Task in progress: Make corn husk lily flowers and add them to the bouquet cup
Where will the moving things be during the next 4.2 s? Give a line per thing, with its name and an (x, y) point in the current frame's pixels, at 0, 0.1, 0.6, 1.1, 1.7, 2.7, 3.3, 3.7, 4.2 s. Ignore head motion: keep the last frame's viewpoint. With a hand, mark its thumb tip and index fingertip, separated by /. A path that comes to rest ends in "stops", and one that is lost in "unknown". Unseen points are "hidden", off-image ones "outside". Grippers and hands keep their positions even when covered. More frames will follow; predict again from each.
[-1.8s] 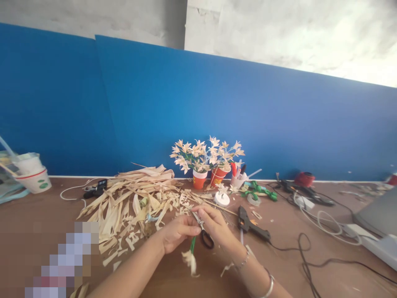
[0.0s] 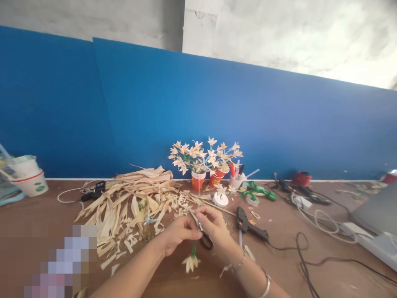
corn husk lily on long wire stem: (194, 248) (193, 248) (195, 227) (193, 228) (193, 231) (193, 231) (190, 223) (185, 227) (183, 235)
strip of green floral tape: hidden hidden hidden hidden hidden hidden (198, 210) (195, 218) (195, 218)
left hand: (204, 236)/(193, 236) (202, 232)/(193, 235) (194, 211)/(193, 218) (197, 213)/(197, 216) (201, 222)/(195, 224) (198, 221)/(194, 223) (196, 212)/(192, 216) (188, 216)/(185, 218) (186, 220)/(183, 226)
right hand: (197, 215)/(195, 216) (197, 214)/(195, 215) (208, 204)/(207, 204) (205, 206)/(207, 209) (211, 209)/(207, 215) unknown

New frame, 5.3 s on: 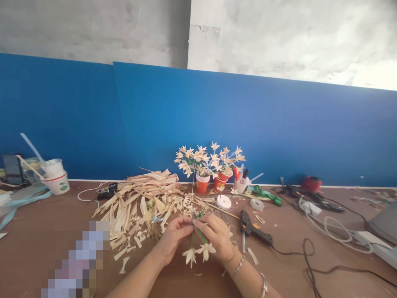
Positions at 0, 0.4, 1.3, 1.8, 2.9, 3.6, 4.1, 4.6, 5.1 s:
corn husk lily on long wire stem: (191, 241) (191, 241) (193, 244) (192, 245) (193, 240) (192, 240) (195, 251) (197, 251) (196, 247)
corn husk lily on short green stem: (203, 242) (202, 244) (200, 250) (199, 248) (197, 242) (197, 243) (201, 253) (199, 253) (198, 250)
left hand: (194, 227)/(194, 224) (194, 226)/(194, 223) (196, 229)/(195, 228) (197, 231)/(198, 228) (194, 228)/(193, 226) (195, 229)/(195, 228) (201, 237)/(199, 236) (199, 233)/(200, 237) (200, 232)/(199, 235)
right hand: (199, 231)/(191, 222) (199, 230)/(191, 224) (198, 243)/(202, 248) (197, 239)/(200, 243) (199, 246)/(201, 247) (198, 233)/(199, 240) (197, 225)/(198, 229) (197, 224)/(198, 228) (195, 222)/(199, 226)

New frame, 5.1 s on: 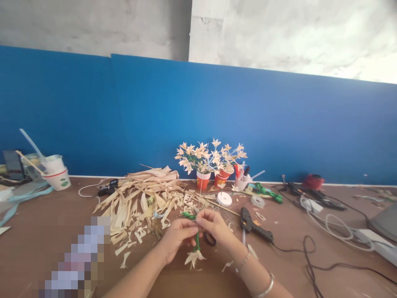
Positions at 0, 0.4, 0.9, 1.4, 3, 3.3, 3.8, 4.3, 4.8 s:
corn husk lily on long wire stem: (197, 243) (192, 234) (189, 231) (191, 242) (188, 229) stops
corn husk lily on short green stem: (198, 247) (195, 237) (191, 235) (194, 244) (190, 233) stops
black hot glue gun: (251, 224) (251, 224) (251, 224) (251, 224) hidden (249, 221) (251, 207) (216, 225) (211, 227)
left hand: (200, 229)/(200, 231) (193, 220)/(192, 225) (190, 218)/(188, 221) (196, 227)/(193, 231) (195, 220)/(193, 220) stops
right hand: (196, 219)/(200, 223) (204, 209)/(202, 212) (207, 213)/(201, 214) (192, 222)/(193, 225) (223, 213)/(225, 221) (262, 230)/(255, 219) (249, 212)/(246, 206) (213, 228)/(216, 231) (213, 231)/(215, 233)

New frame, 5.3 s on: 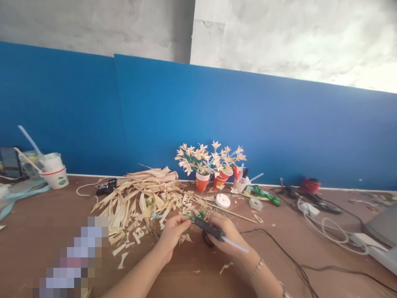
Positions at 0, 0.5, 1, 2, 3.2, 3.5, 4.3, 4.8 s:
corn husk lily on long wire stem: (187, 229) (186, 230) (186, 230) (186, 230) (183, 220) (180, 215) stops
corn husk lily on short green stem: (188, 233) (188, 234) (188, 234) (188, 234) (184, 227) (181, 223) stops
strip of green floral tape: (200, 215) (200, 215) (200, 215) (200, 215) (189, 216) (192, 210) (198, 227) (203, 228)
black hot glue gun: (210, 229) (210, 229) (210, 230) (210, 230) (246, 223) stops
left hand: (193, 220)/(192, 222) (193, 221)/(192, 222) (193, 220)/(192, 222) (193, 220)/(192, 222) (187, 215)/(186, 216) (183, 211)/(182, 213) (184, 213)/(184, 214) (183, 212)/(186, 208)
right hand: (213, 233)/(212, 235) (213, 233)/(212, 235) (213, 234)/(213, 235) (214, 233)/(213, 235) (194, 219)/(188, 216) (193, 209)/(188, 210) (193, 219)/(193, 210) (190, 216)/(188, 199)

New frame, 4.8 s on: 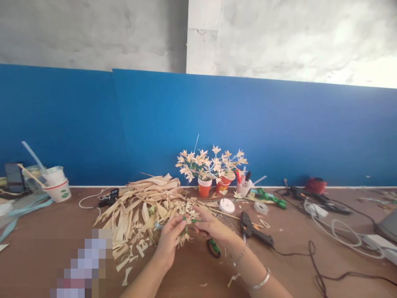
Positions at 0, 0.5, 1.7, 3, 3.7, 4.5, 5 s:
corn husk lily on long wire stem: (184, 225) (188, 231) (188, 244) (192, 248) (198, 205) (216, 186) (210, 191)
corn husk lily on short green stem: (185, 233) (188, 238) (187, 250) (188, 251) (199, 200) (218, 181) (212, 187)
strip of green floral tape: (208, 238) (199, 222) (195, 234) (199, 241) (216, 237) (222, 224) (219, 226)
left hand: (186, 221)/(189, 217) (192, 225)/(192, 227) (199, 235)/(196, 240) (197, 241)/(197, 243) (198, 216)/(197, 208) (212, 199)/(213, 205) (208, 198)/(206, 198)
right hand: (194, 224)/(191, 206) (196, 225)/(192, 226) (205, 236)/(193, 234) (205, 241)/(202, 246) (201, 213)/(197, 212) (213, 196)/(213, 198) (205, 199)/(207, 202)

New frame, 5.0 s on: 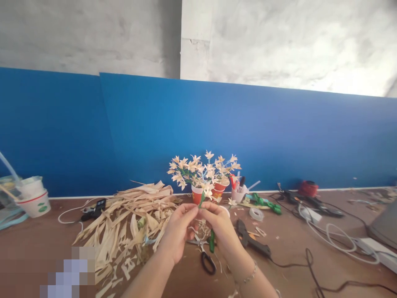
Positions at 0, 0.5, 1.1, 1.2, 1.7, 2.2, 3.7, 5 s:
strip of green floral tape: (212, 240) (213, 241) (209, 229) (207, 231) (211, 232) (214, 234) (203, 229) (198, 224)
right hand: (197, 209)/(199, 212) (196, 209)/(198, 211) (197, 208)/(200, 214) (197, 208)/(201, 213) (199, 212)/(199, 212) (200, 214)/(202, 214) (200, 207)/(195, 208) (206, 206)/(200, 208)

